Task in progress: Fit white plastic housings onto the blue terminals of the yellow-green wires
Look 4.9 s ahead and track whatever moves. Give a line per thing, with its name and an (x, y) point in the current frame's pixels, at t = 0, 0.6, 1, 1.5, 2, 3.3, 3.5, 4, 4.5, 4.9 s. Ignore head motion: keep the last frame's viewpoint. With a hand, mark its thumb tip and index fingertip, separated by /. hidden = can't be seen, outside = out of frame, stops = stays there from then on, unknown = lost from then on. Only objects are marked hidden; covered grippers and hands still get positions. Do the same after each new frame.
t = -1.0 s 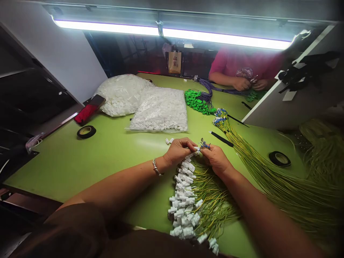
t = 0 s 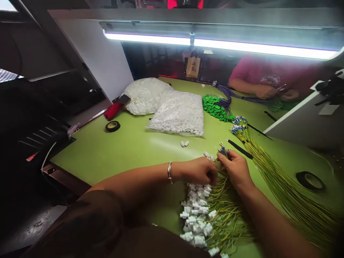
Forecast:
white plastic housing: (187, 143) (192, 141) (208, 148) (212, 153) (214, 156) (213, 159) hidden hidden hidden hidden
white plastic housing: (182, 144) (182, 144) (182, 144) (182, 144) (182, 144) (182, 144) (182, 144) (186, 140) (214, 156) (213, 156)
left hand: (206, 177)/(214, 185) (189, 145)/(195, 144) (210, 150)/(207, 147) (211, 154)/(209, 150) (214, 154)/(211, 153) (214, 164)/(213, 163) (213, 179)/(216, 184) (186, 145)/(187, 145) (215, 158)/(212, 157) (213, 155)/(209, 154)
right hand: (217, 154)/(219, 155) (219, 154)/(220, 158) (219, 155)/(221, 160) (221, 155)/(224, 160) (217, 156)/(217, 159) (218, 155)/(219, 157) (221, 151)/(220, 153) (218, 158)/(218, 159) (215, 160)/(214, 159) (217, 159)/(218, 162)

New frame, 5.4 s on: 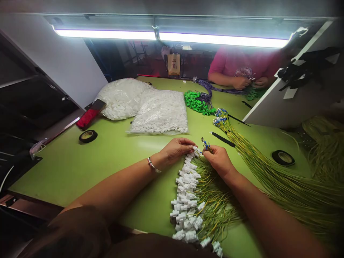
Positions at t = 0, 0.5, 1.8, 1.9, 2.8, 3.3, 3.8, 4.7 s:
handful of white plastic housings: hidden hidden hidden (168, 128) (162, 142) (165, 141) stops
white plastic housing: hidden hidden hidden hidden hidden (193, 145) (195, 149) (199, 151)
left hand: (197, 148)/(195, 145) (199, 152)/(196, 149) (174, 130)/(176, 122) (175, 130)/(175, 120) (185, 148)/(185, 147) (196, 147)/(196, 144) (198, 152)/(197, 145) (201, 153)/(195, 150)
right hand: (204, 152)/(207, 156) (203, 152)/(204, 155) (203, 153)/(202, 152) (202, 153)/(201, 153) (203, 155)/(203, 156) (206, 153)/(207, 153) (205, 154)/(206, 154) (203, 154)/(203, 154)

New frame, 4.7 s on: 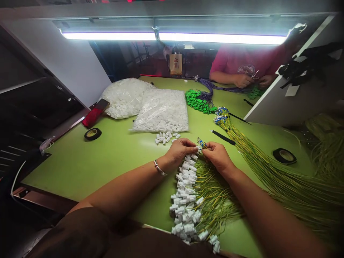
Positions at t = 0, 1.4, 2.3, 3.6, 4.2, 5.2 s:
white plastic housing: (198, 148) (199, 149) (203, 170) hidden hidden hidden
left hand: (200, 150)/(194, 147) (200, 147)/(196, 146) (182, 142)/(186, 142) (196, 147)/(196, 143) (196, 148)/(197, 141) (197, 152)/(200, 152)

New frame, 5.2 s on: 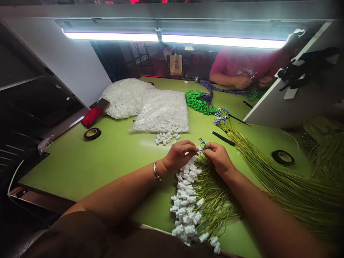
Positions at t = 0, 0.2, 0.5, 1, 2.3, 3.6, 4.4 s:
left hand: (198, 152)/(200, 153) (198, 152)/(201, 152) (199, 152)/(201, 152) (200, 151)/(200, 147) (197, 152)/(196, 152) (176, 142)/(178, 142) (196, 147)/(194, 147)

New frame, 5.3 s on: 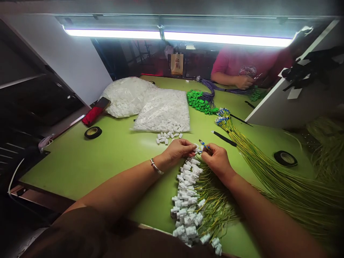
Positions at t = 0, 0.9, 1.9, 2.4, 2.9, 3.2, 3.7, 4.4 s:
bunch of yellow-green wires with blue terminals: (205, 146) (202, 148) (207, 144) (208, 145) (207, 146) (205, 147) (210, 140) (209, 146)
left hand: (198, 146)/(194, 148) (201, 147)/(197, 149) (183, 137)/(184, 141) (197, 147)/(197, 140) (200, 149)/(197, 145) (201, 150)/(197, 147) (203, 167)/(205, 166) (191, 139)/(193, 139)
right hand: (203, 153)/(205, 156) (202, 154)/(202, 154) (205, 150)/(205, 152) (205, 150)/(204, 151) (203, 150)/(204, 151) (203, 152)/(203, 153) (208, 145)/(209, 148) (206, 150)/(206, 151)

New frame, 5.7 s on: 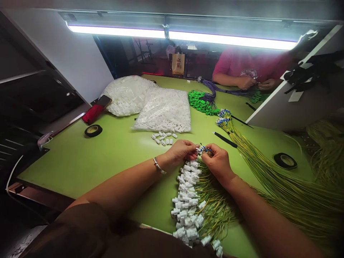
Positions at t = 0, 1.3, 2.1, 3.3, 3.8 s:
left hand: (201, 145)/(198, 151) (176, 138)/(180, 139) (199, 147)/(198, 146) stops

